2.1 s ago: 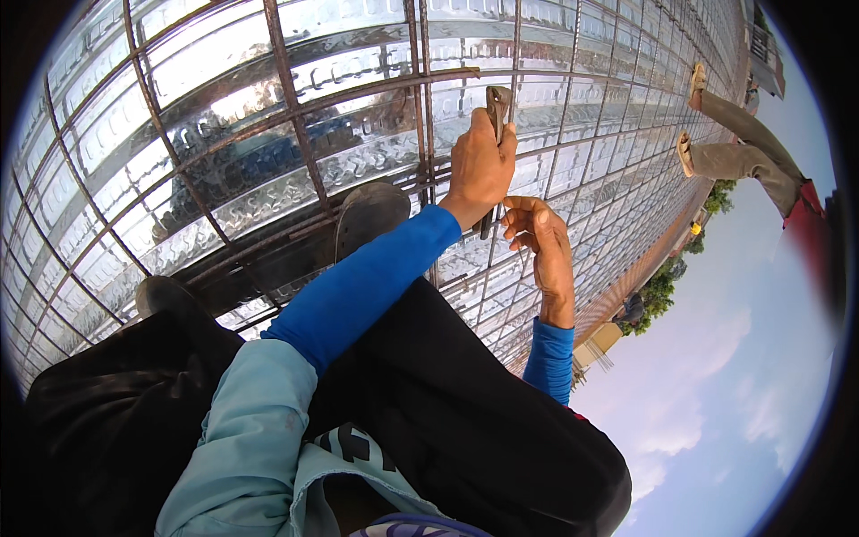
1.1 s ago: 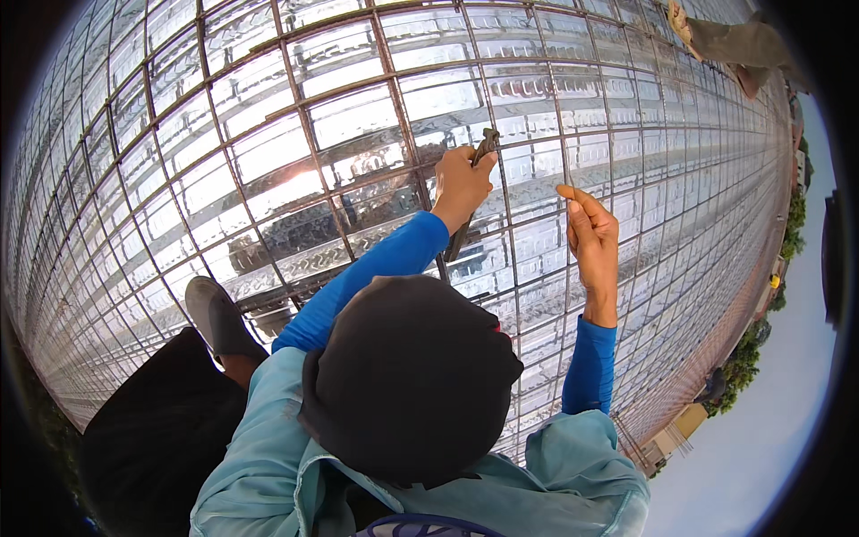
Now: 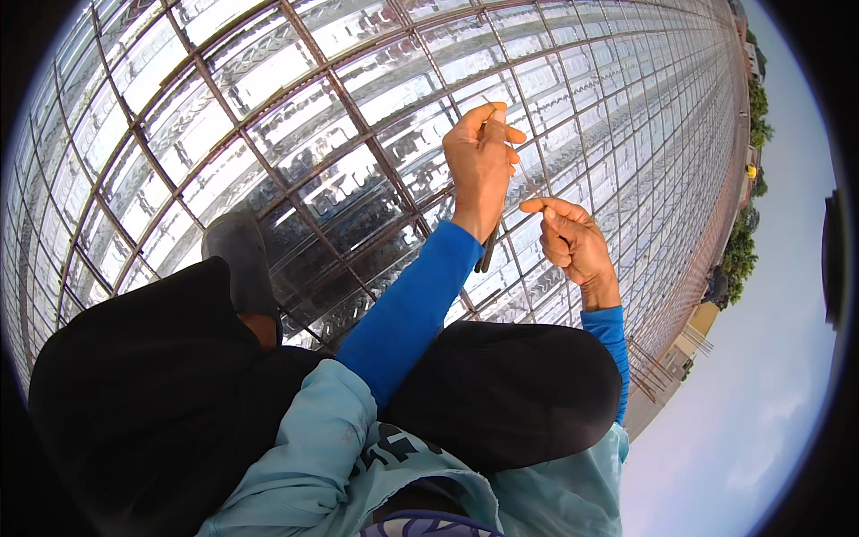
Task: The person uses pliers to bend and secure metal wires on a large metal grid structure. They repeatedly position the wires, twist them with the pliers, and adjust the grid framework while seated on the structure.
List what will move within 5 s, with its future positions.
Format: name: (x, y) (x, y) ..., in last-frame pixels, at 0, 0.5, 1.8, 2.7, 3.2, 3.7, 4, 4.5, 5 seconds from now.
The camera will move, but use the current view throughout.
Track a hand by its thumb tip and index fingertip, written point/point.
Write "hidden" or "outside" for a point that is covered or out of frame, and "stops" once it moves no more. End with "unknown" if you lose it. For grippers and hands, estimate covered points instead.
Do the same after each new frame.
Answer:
steel tying pliers: (491, 222) hidden (490, 177) stops
thin tie wire: hidden (535, 203) (424, 137) (411, 129) (410, 124) (414, 122) (412, 121) (415, 115) (419, 108)
left hand: (503, 112)/(511, 113) (511, 130)/(519, 138) (385, 75)/(397, 69) (391, 97)/(400, 91) (408, 105)/(412, 102) (403, 108)/(410, 101) (403, 115)/(410, 110) (403, 118)/(410, 113) (411, 115)/(403, 114)
right hand: (548, 206)/(525, 208) (567, 251)/(558, 245) (442, 168)/(433, 157) (424, 145)/(418, 147) (427, 139)/(416, 142) (424, 140)/(416, 143) (425, 129)/(419, 130) (428, 114)/(424, 121) (428, 105)/(430, 116)

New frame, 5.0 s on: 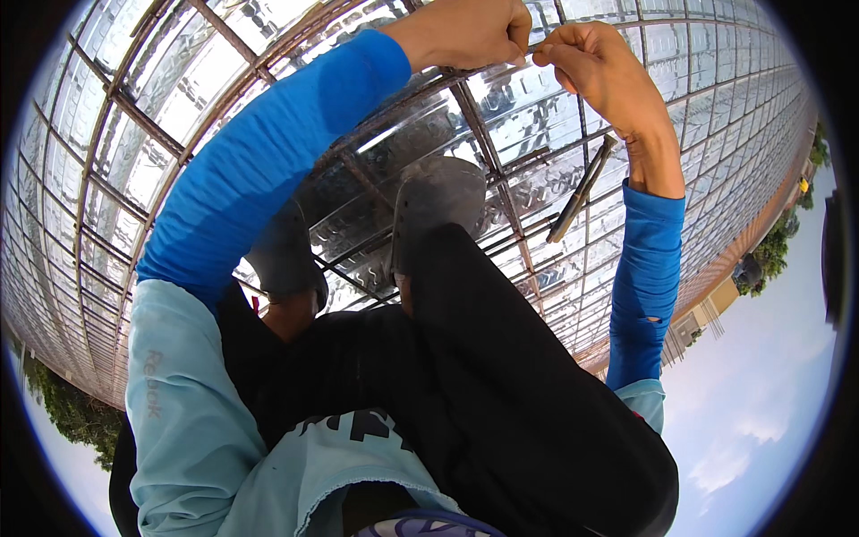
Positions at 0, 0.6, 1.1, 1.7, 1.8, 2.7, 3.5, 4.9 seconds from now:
steel tying pliers: (585, 185) (585, 185) (585, 185) (592, 183) (580, 173) (560, 139) (563, 141) (568, 148)
thin tie wire: (529, 51) (529, 87) (528, 116) (531, 114) (530, 113) (521, 75) (520, 75) (512, 58)
left hand: (517, 57)/(504, 52) (510, 59)/(528, 48) (510, 60)/(516, 59) (494, 56)/(519, 56) (495, 55)/(520, 54) (535, 114)/(527, 126) (534, 85)/(533, 122) (547, 77)/(556, 112)
right hand: (546, 54)/(542, 64) (532, 58)/(537, 64) (598, 186)/(612, 181) (582, 212)/(572, 208) (581, 201)/(567, 192) (587, 169)/(553, 163) (581, 170)/(556, 161) (578, 204)/(557, 187)

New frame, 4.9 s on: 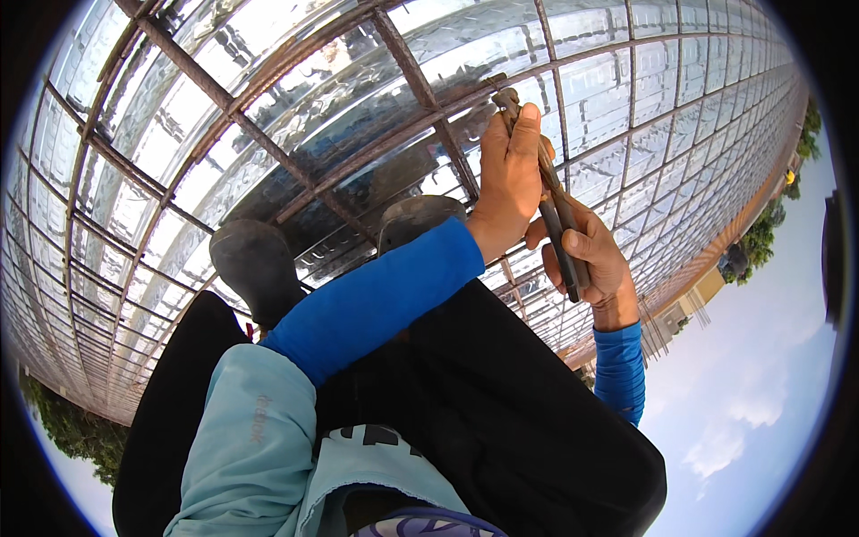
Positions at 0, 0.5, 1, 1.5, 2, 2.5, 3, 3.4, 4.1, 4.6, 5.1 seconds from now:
steel tying pliers: (548, 185) (524, 171) (535, 188) (543, 167) (580, 127) (566, 149) (559, 155) (566, 153) (578, 145) (551, 159) (557, 162)
left hand: (529, 103)/(537, 134) (503, 101)/(540, 125) (528, 104)/(530, 140) (557, 119)/(556, 144) (569, 85)/(582, 111) (562, 107)/(568, 125) (546, 97)/(562, 131) (538, 81)/(570, 123) (531, 72)/(572, 110) (536, 90)/(560, 127) (562, 101)/(553, 131)
right hand: (556, 233)/(536, 209) (523, 225)/(515, 234) (538, 253)/(530, 246) (546, 241)/(556, 231) (627, 194)/(612, 172) (599, 219)/(614, 208) (577, 226)/(584, 222) (589, 215)/(599, 207) (611, 205)/(619, 196) (560, 215)/(566, 206) (571, 201)/(553, 179)

